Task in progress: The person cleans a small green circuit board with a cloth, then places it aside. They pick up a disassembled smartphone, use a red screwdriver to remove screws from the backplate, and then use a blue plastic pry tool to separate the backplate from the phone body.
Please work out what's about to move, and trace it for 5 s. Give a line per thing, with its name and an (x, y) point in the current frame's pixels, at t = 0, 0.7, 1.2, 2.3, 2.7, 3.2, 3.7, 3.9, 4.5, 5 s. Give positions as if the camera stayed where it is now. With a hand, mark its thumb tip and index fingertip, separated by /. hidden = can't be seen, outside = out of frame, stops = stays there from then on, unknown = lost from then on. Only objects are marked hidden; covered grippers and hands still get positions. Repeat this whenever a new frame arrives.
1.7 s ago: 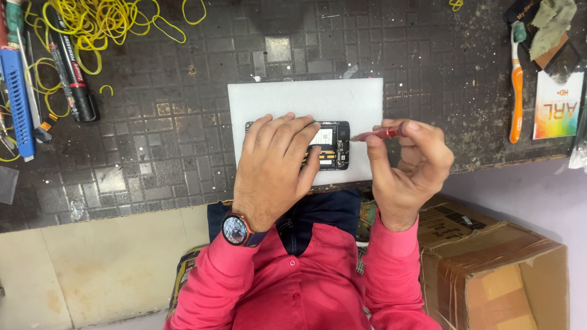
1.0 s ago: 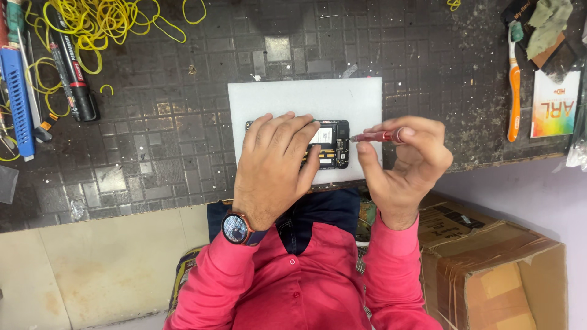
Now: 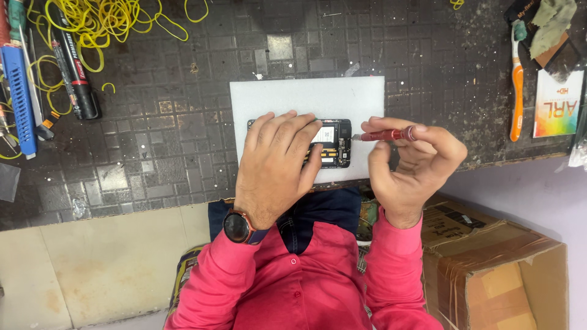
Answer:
red precision screwdriver: (385, 135) (384, 135) (383, 134) (380, 132) (379, 127) (374, 116) (386, 117) (383, 117) (374, 118) (375, 117)
left hand: (317, 147)/(316, 123) (317, 147)/(316, 123) (318, 147)/(317, 123) (325, 152)/(313, 132) (315, 149)/(312, 143) (315, 150)/(310, 145) (314, 149)/(309, 144) (315, 150)/(310, 145) (275, 96)/(270, 93) (275, 70)/(273, 65)
right hand: (379, 140)/(418, 129) (371, 138)/(416, 129) (368, 138)/(415, 132) (363, 134)/(424, 121) (363, 127)/(423, 114) (361, 117)/(412, 111) (371, 116)/(420, 112) (367, 117)/(414, 112) (355, 119)/(404, 112) (363, 120)/(405, 104)

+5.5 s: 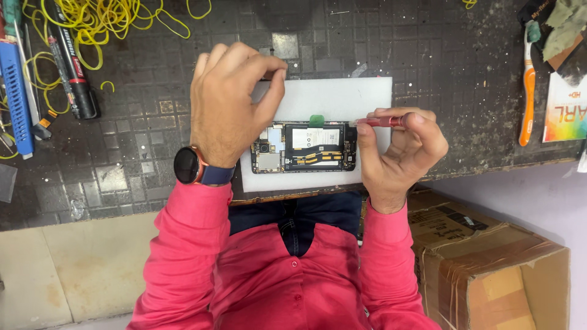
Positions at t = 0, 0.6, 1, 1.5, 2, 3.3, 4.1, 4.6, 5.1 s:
left hand: (280, 74)/(279, 72) (278, 79)/(276, 80) (280, 84)/(279, 81) (297, 99)/(296, 96) (308, 123)/(307, 119) (310, 126)/(307, 124) stops
right hand: (362, 122)/(414, 114) (365, 120)/(417, 123) (364, 126)/(405, 123) (360, 130)/(404, 118) (363, 126)/(411, 122) (373, 122)/(420, 125) (376, 121)/(426, 120) (376, 123)/(428, 118) (375, 119)/(430, 112)

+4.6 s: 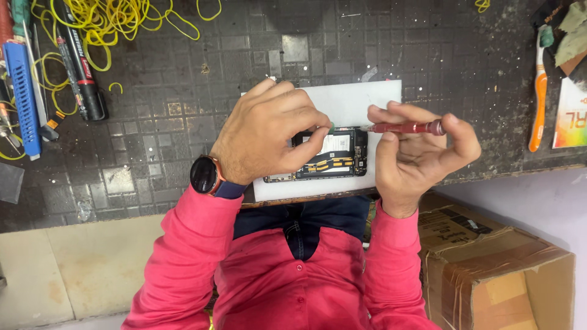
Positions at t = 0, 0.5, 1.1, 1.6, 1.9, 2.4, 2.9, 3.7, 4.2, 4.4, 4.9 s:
red precision screwdriver: (404, 127) (402, 126) (399, 123) (400, 120) (395, 126) (410, 126) (405, 134) (413, 129) (414, 126) (416, 126) (421, 125)
left hand: (321, 130)/(319, 128) (321, 129)/(318, 128) (319, 129)/(317, 127) (319, 127)/(318, 123) (319, 129)/(318, 124) (320, 126)/(319, 122) (336, 146)/(333, 131) (311, 103)/(305, 102) (278, 76)/(273, 79) (279, 78)/(274, 78) (277, 77)/(275, 75)
right hand: (387, 126)/(442, 122) (387, 122)/(445, 117) (382, 123)/(444, 114) (379, 123)/(441, 110) (369, 130)/(435, 118) (394, 123)/(459, 115) (391, 134)/(462, 120) (399, 126)/(465, 118) (403, 126)/(464, 116) (403, 122)/(466, 116) (409, 121)/(475, 116)

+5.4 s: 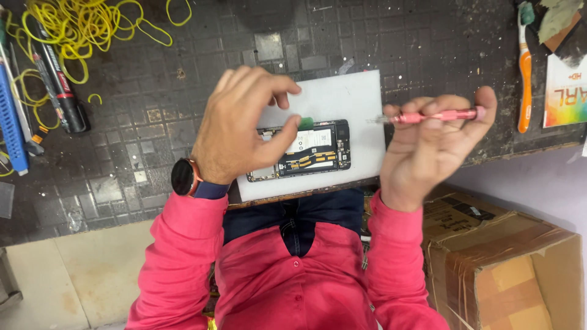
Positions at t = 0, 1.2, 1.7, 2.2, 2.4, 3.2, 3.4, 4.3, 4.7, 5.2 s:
red precision screwdriver: (431, 116) (355, 167) (355, 171) (353, 170) (352, 171) hidden hidden (442, 34) (449, 24) (443, 28)
left hand: (294, 116)/(290, 93) (316, 164)/(307, 136) (314, 169)/(314, 140) (308, 169)/(305, 136) (307, 167)/(306, 136) (305, 164)/(305, 135) (305, 163)/(305, 132) (304, 163)/(302, 132) (300, 161)/(298, 130) (301, 160)/(297, 129)
right hand: (434, 116)/(486, 91) (363, 158)/(344, 136) (358, 158)/(349, 137) (354, 155)/(340, 135) (352, 153)/(338, 136) (349, 142)/(345, 134) (343, 137)/(345, 135) (444, 51)/(454, 37) (449, 59)/(452, 46) (446, 61)/(453, 50)

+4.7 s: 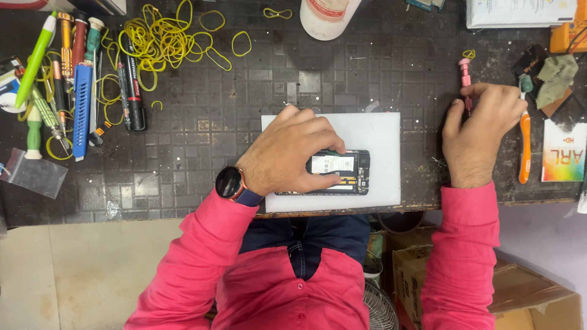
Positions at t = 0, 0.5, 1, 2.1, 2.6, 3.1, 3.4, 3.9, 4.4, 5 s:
blue utility knife (pry tool): (82, 111) (82, 111) (82, 111) (67, 122) (66, 93) (213, 154) (330, 202) (444, 198) (458, 192) (428, 175)
disassembled black smartphone: (322, 172) (322, 172) (323, 171) (323, 171) (323, 171) (323, 171) (323, 171) (323, 171) (327, 173) (334, 180)
left hand: (336, 181)/(338, 154) (337, 181)/(338, 153) (327, 149)/(321, 124) (70, 157)/(57, 158) (62, 152)/(53, 154) (75, 193)/(77, 182) (283, 228)/(285, 214) (332, 216)/(322, 177) (347, 199)/(344, 146) (348, 200)/(352, 166)
right hand: (464, 114)/(468, 104) (462, 116)/(469, 107) (465, 114)/(476, 99) (483, 120)/(494, 105) (486, 120)/(494, 107) (483, 131)/(489, 120) (383, 203)/(396, 183) (433, 209)/(440, 177) (466, 206)/(466, 187) (421, 176)/(423, 171)

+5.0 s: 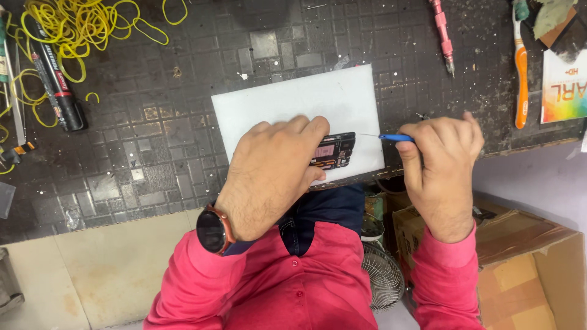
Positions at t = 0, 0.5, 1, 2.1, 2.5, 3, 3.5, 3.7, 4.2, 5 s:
blue utility knife (pry tool): (400, 138) (385, 135) (379, 131) (430, 96) (424, 93) (415, 92) (411, 92) (415, 88) (413, 89) (411, 81)
disassembled black smartphone: (303, 154) (299, 139) (300, 135) (299, 142) stops
left hand: (319, 176)/(316, 137) (310, 147)/(318, 128) (309, 148)/(318, 121) (316, 163)/(322, 128) (314, 164)/(321, 124) (315, 163)/(320, 121) stops
right hand: (399, 137)/(401, 130) (380, 136)/(387, 129) (385, 153)/(379, 141) (409, 103)/(415, 97) (380, 107)/(411, 92) (364, 106)/(380, 97) (358, 110)/(368, 99) (359, 109)/(370, 98) (357, 109)/(369, 102) (354, 105)/(362, 95)

